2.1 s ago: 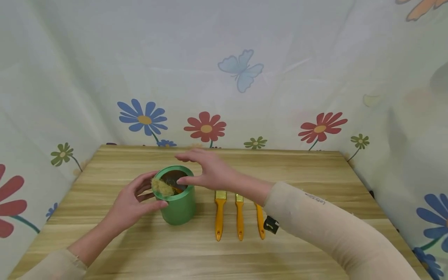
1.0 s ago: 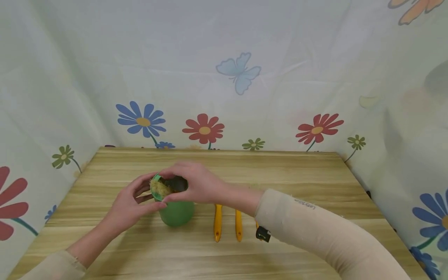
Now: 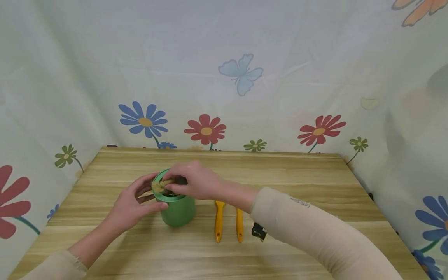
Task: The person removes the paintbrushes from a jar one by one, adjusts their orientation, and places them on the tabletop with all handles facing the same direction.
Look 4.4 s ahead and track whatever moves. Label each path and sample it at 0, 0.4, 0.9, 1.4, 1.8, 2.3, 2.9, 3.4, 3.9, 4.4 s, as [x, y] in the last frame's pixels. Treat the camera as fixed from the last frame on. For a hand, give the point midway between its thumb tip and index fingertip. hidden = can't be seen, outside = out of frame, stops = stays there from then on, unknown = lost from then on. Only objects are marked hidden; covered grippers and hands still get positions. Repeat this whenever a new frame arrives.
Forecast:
paintbrush with orange handle: [167, 190] [178, 187] [183, 184] [198, 161] [225, 154] [256, 161] [274, 186] [275, 200] [277, 206] [278, 209]
right hand: [163, 185] [170, 180] [177, 164] [207, 136] [234, 129] [259, 137] [269, 162] [268, 174] [268, 180] [267, 183]

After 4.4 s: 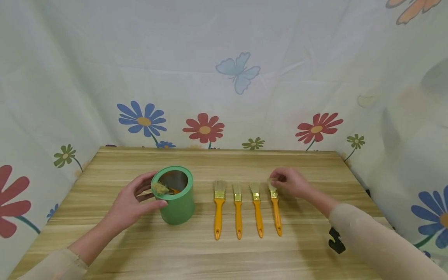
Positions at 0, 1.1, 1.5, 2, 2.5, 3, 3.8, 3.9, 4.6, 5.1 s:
right hand: [266, 181] [265, 181] [261, 171] [234, 162] [201, 167] [172, 176] [158, 187] [156, 188] [155, 182] [167, 167]

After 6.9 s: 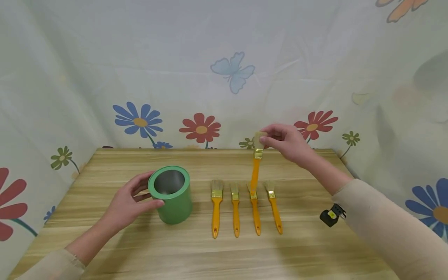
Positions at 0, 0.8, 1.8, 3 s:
paintbrush with orange handle: [256, 165] [289, 191] [293, 205] [294, 207]
right hand: [254, 139] [281, 165] [282, 179] [282, 181]

